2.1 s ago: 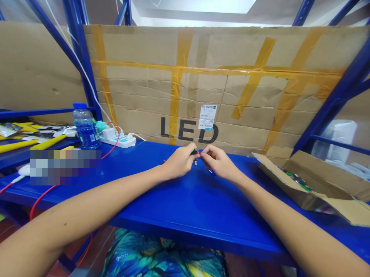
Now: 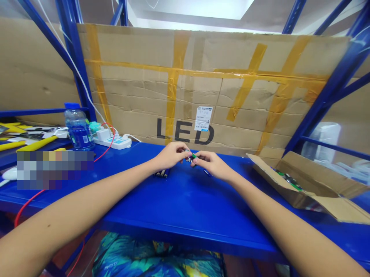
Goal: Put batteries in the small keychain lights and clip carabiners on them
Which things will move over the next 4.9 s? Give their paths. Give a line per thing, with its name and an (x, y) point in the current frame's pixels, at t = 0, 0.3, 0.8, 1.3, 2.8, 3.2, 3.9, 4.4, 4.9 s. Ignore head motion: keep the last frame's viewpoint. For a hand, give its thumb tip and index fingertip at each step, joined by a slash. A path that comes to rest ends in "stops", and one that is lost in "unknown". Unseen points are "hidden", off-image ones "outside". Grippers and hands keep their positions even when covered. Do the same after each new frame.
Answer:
left hand: (192, 153)/(190, 155) (195, 155)/(194, 157) (171, 127)/(184, 139) (172, 128)/(186, 141) stops
right hand: (193, 160)/(191, 162) (194, 158)/(196, 165) (197, 157)/(197, 165) (195, 159)/(196, 166) (195, 159)/(195, 166) (195, 160)/(194, 166) (197, 158)/(197, 163) (199, 159)/(197, 163) (200, 158)/(198, 162)

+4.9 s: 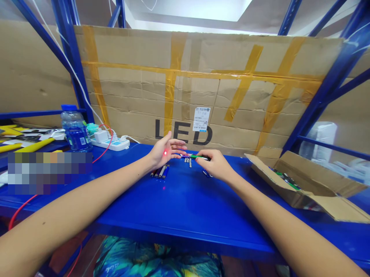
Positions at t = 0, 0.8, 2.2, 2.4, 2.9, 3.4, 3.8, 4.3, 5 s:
green keychain light: (197, 157) (196, 157) (189, 146) (188, 148) (188, 151) stops
blue keychain light: (165, 172) (165, 172) (165, 172) (165, 172) (165, 172) (165, 172) (165, 172) (169, 169) (208, 155)
small metal carabiner: hidden hidden (196, 146) (195, 149) (195, 153) (196, 154) (196, 154) (196, 154) hidden
left hand: (172, 131)/(185, 144) (172, 131)/(186, 144) (184, 147)/(187, 147) (184, 148)/(186, 148) (182, 151)/(185, 152) (181, 146)/(183, 147) (168, 162)/(170, 164) (170, 165)/(169, 166) (185, 160)/(189, 163)
right hand: (198, 159)/(196, 163) (198, 160)/(196, 163) (197, 146)/(192, 147) (197, 149)/(193, 149) (198, 154)/(192, 153) (198, 148)/(191, 146) (172, 176)/(162, 174) (169, 172)/(167, 169) (209, 160)/(207, 151)

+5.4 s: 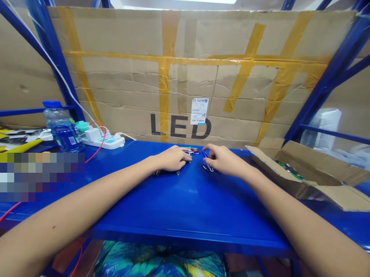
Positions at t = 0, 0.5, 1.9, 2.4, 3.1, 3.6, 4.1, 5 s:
blue keychain light: (205, 155) (202, 154) (198, 156) (199, 157) (200, 155) (198, 156) stops
silver button battery: (188, 163) (188, 163) (188, 163) (188, 163) (188, 163) (188, 163) (189, 167) (196, 157)
left hand: (186, 162)/(187, 168) (182, 160)/(190, 163) (193, 158)/(195, 161) (185, 162)/(189, 165) (188, 154)/(189, 154) (191, 156)/(197, 156) (187, 167)/(189, 171) (191, 160)/(197, 159)
right hand: (206, 159)/(203, 154) (204, 160)/(200, 154) (197, 162)/(191, 161) (201, 162)/(194, 160) (203, 161)/(196, 159) (201, 161)/(195, 159) (200, 161)/(196, 160) (201, 164)/(195, 162)

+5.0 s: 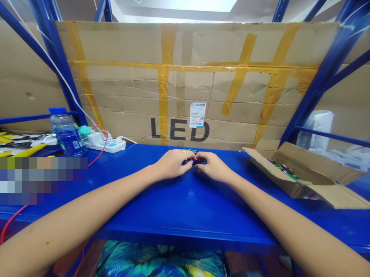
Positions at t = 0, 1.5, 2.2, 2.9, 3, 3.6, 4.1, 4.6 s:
blue keychain light: (197, 160) (188, 150) (190, 153) (190, 153) (190, 154) (191, 156) stops
small metal end cap: hidden (183, 147) (188, 154) hidden hidden hidden hidden hidden
left hand: (190, 162)/(196, 161) (184, 147)/(183, 146) (189, 154)/(189, 159) (188, 152)/(186, 159) (188, 156)/(188, 159) (189, 159)/(189, 165) (190, 157)/(191, 162) (192, 160)/(193, 164)
right hand: (200, 166)/(194, 163) (192, 155)/(191, 157) (191, 153)/(192, 154) (192, 155)/(194, 158) (191, 156)/(194, 159) (193, 159)/(195, 161) stops

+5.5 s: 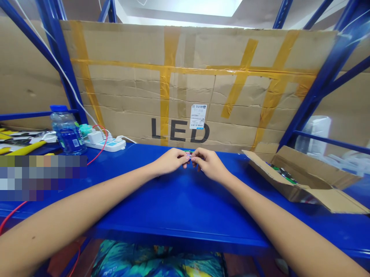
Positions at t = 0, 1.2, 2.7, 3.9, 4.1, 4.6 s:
left hand: (190, 157)/(186, 167) (190, 156)/(189, 165) (188, 154)/(190, 156) (188, 160)/(190, 158) stops
right hand: (192, 158)/(192, 161) (191, 155)/(193, 159) (193, 150)/(193, 152) (191, 157)/(195, 160) (192, 155)/(196, 160) (191, 154)/(196, 161)

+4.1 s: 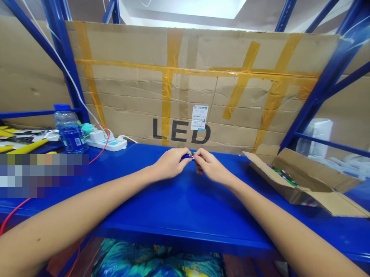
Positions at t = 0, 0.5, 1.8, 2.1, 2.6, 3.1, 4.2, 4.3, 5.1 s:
small metal carabiner: (193, 155) (194, 156) (196, 157) (195, 157) (197, 156) (203, 164) hidden hidden hidden
left hand: (191, 159)/(191, 159) (192, 158)/(191, 160) (191, 162)/(193, 160) (192, 162)/(195, 160) (189, 158)/(190, 156) (190, 155)/(192, 154) (169, 126)/(185, 140) (170, 126)/(185, 140) (172, 128)/(185, 142)

